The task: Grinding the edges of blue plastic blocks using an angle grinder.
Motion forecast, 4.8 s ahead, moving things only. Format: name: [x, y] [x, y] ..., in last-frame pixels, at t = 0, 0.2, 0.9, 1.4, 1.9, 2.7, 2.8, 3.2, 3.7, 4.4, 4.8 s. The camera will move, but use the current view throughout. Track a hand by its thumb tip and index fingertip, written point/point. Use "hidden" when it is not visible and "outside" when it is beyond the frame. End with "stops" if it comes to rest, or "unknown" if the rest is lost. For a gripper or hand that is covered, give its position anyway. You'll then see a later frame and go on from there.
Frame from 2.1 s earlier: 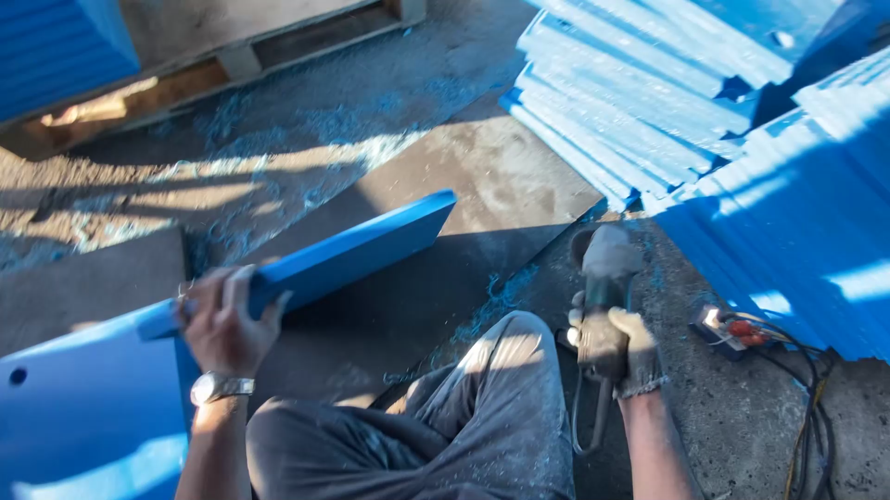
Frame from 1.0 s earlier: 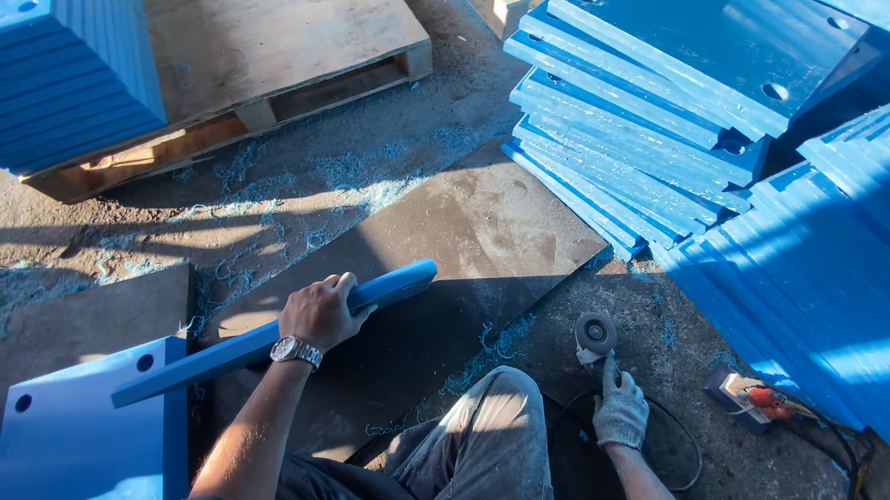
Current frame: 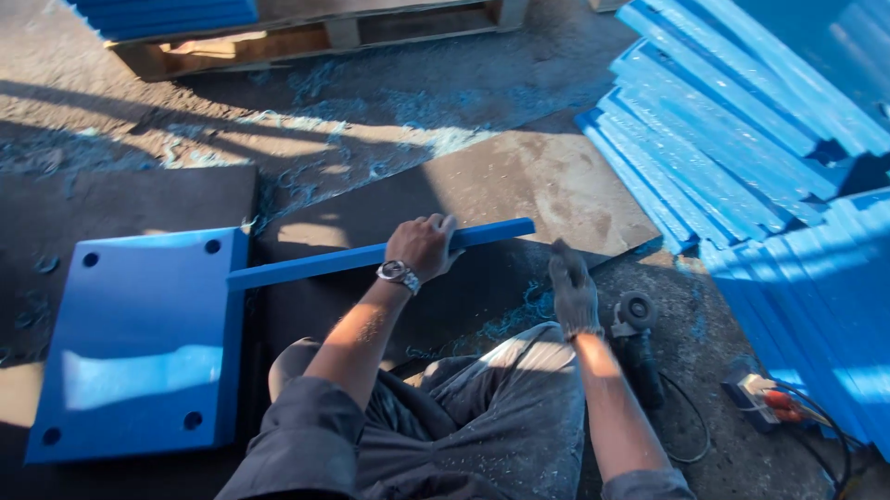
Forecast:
blue plastic block with four holes: [378, 254] [389, 258] [303, 260] [294, 279] [286, 280] [385, 311] [383, 318] [380, 311] [237, 371] [170, 320] [168, 321]
left hand: [461, 252]/[449, 224] [464, 254]/[452, 225] [336, 263]/[312, 240] [189, 319]/[162, 297] [187, 325]/[154, 303] [286, 287]/[261, 287] [271, 288]/[249, 295] [252, 312]/[256, 337] [169, 498]/outside [197, 415]/[187, 428] [200, 393]/[148, 436]
right hand: [554, 262]/[557, 244] [545, 222]/[517, 221] [359, 276]/[405, 209] [434, 248]/[439, 232] [424, 213]/[392, 227] [498, 315]/[496, 315] [501, 321]/[504, 323] [487, 324]/[499, 320] [328, 287]/[338, 283] [233, 271]/[234, 274] [355, 287]/[356, 287]

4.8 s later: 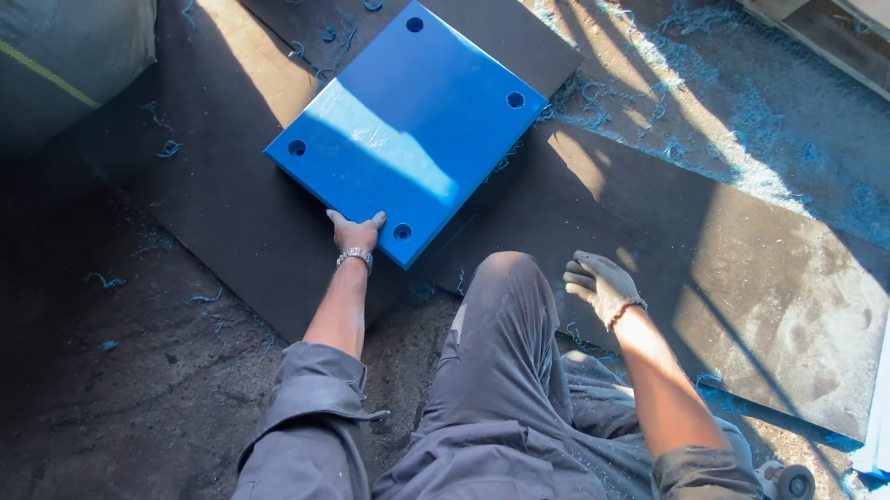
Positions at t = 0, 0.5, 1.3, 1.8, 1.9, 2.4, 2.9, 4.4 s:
blue plastic block with four holes: [406, 133] [393, 151] stops
blue plastic block with four holes: hidden hidden outside outside outside outside outside [719, 380]
left hand: [384, 213]/[324, 208] [381, 199]/[335, 184] outside outside outside outside outside [603, 298]/[592, 270]
right hand: [583, 255]/[577, 251] [639, 300]/[627, 295] outside outside outside outside outside [865, 466]/[836, 445]

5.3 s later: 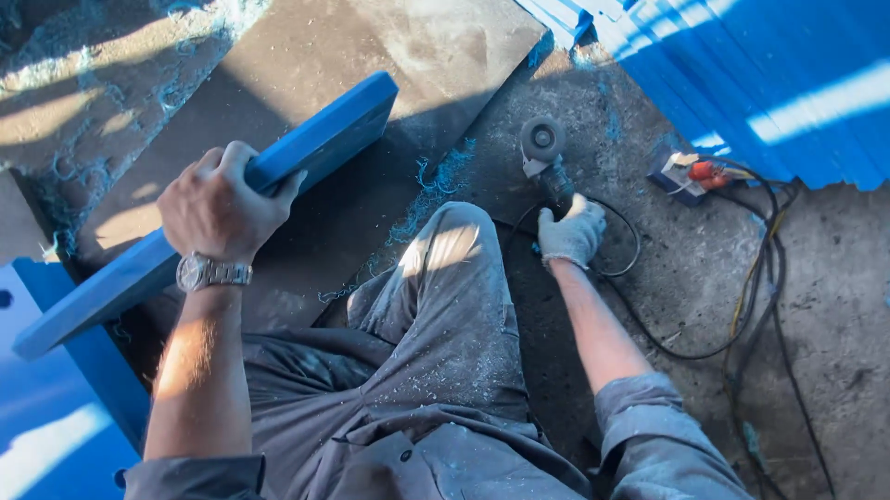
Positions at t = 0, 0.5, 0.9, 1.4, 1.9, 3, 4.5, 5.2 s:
angle grinder: [553, 178] [552, 173] [544, 186] [573, 161] [535, 189] [509, 165] [366, 227] [312, 254]
blue plastic block with four holes: [216, 219] [228, 215] [228, 225] [226, 231] [221, 227] [242, 218] [223, 223] [210, 224]
left hand: [302, 178]/[260, 168] [310, 182]/[266, 173] [313, 189]/[267, 175] [315, 196]/[276, 174] [305, 194]/[270, 169] [260, 235]/[205, 215] [166, 293]/[91, 294] [139, 300]/[68, 299]
right hand: [544, 213]/[575, 198] [539, 214]/[564, 195] [525, 238]/[508, 209] [553, 247]/[505, 211] [477, 255]/[479, 209] [464, 214]/[478, 182] [311, 313]/[322, 254] [249, 351]/[256, 289]

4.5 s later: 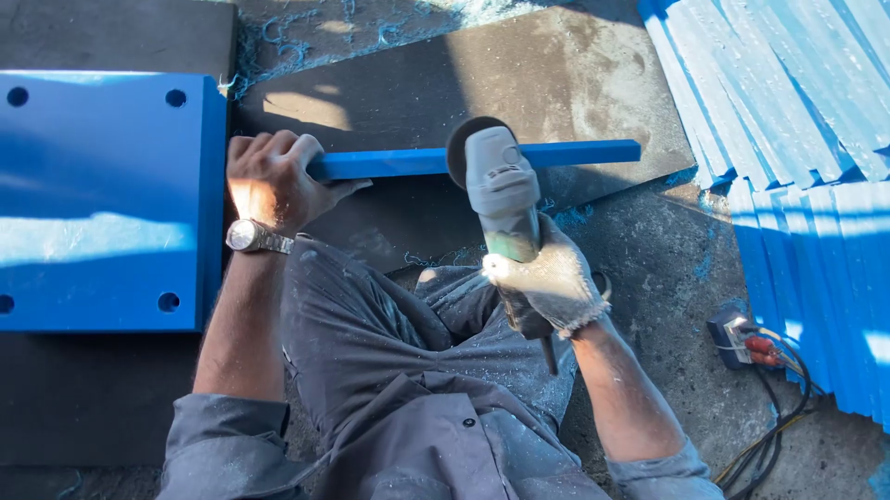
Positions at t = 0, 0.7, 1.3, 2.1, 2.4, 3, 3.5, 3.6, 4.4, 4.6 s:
angle grinder: [508, 225] [437, 225] [402, 224] [330, 233] [447, 247] [436, 266] [456, 268] [490, 267] [515, 270] [623, 265]
blue plastic block with four holes: [452, 161] [450, 156] [447, 157] [453, 160] [449, 153] [419, 153] [413, 161] [416, 164] stops
left hand: [357, 185]/[313, 153] [329, 178]/[289, 146] [326, 175]/[285, 144] [327, 167]/[290, 142] [324, 178]/[282, 137] [314, 168]/[294, 149] [294, 182]/[262, 159] [297, 182]/[266, 159] stops
right hand: [486, 266]/[510, 227] [421, 267]/[446, 224] [386, 269]/[412, 227] [319, 283]/[345, 226] [433, 280]/[442, 259] [420, 318]/[448, 257] [440, 312]/[449, 261] [472, 306]/[479, 254] [503, 304]/[499, 266] [604, 285]/[593, 268]

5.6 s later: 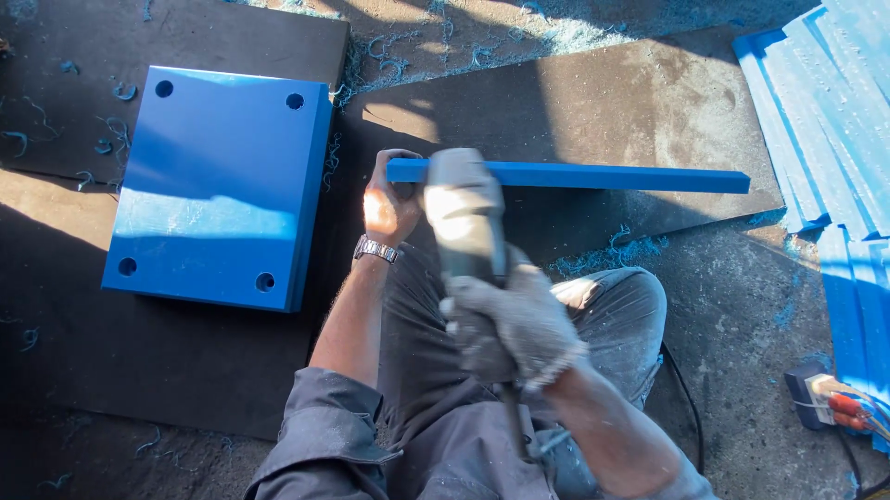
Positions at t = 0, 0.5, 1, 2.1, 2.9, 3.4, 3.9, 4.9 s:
angle grinder: [470, 257] [521, 258] [579, 258] [790, 323] [839, 326] [771, 289] [767, 281] [773, 281]
blue plastic block with four holes: [567, 176] [575, 177] [550, 175] [532, 163] [596, 128] [572, 154] [560, 162] [552, 165]
left hand: [437, 184]/[410, 155] [442, 187]/[413, 157] [433, 188]/[406, 161] [677, 164]/[678, 141] [496, 132]/[487, 95] [477, 166]/[458, 130] [469, 184]/[449, 145] [467, 179]/[449, 149]
right hand: [454, 286]/[460, 263] [500, 276]/[498, 265] [566, 272]/[558, 257] [795, 337]/[758, 314] [847, 368]/[788, 305] [763, 324]/[734, 269] [748, 306]/[719, 274] [743, 302]/[728, 278]

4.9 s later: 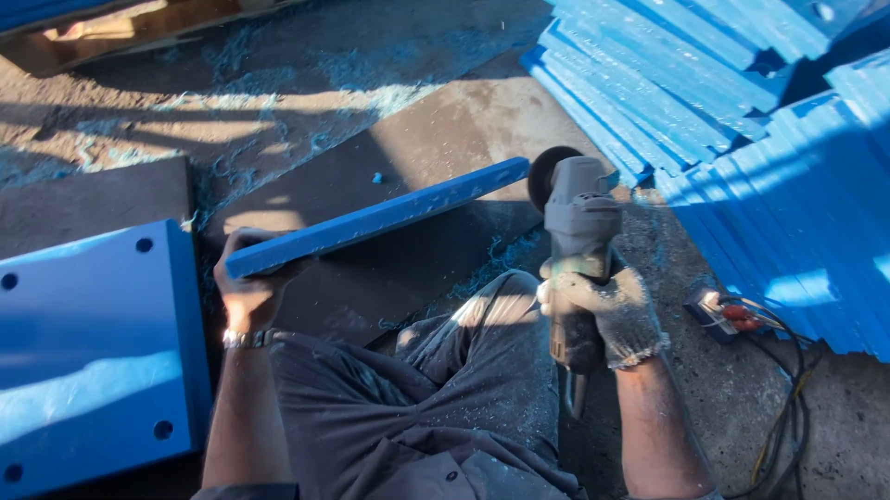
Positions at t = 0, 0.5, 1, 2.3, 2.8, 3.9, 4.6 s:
angle grinder: [578, 257] [590, 238] [580, 246] [573, 247] [553, 247] [456, 281] [430, 291]
left hand: [304, 259]/[275, 238] [313, 266]/[278, 243] [315, 262]/[281, 240] [316, 264]/[278, 240] stops
right hand: [560, 284]/[551, 266] [572, 263]/[566, 252] [568, 268]/[564, 253] [554, 267]/[552, 259] [532, 275]/[530, 266] [436, 325]/[446, 290] [410, 341]/[422, 311]

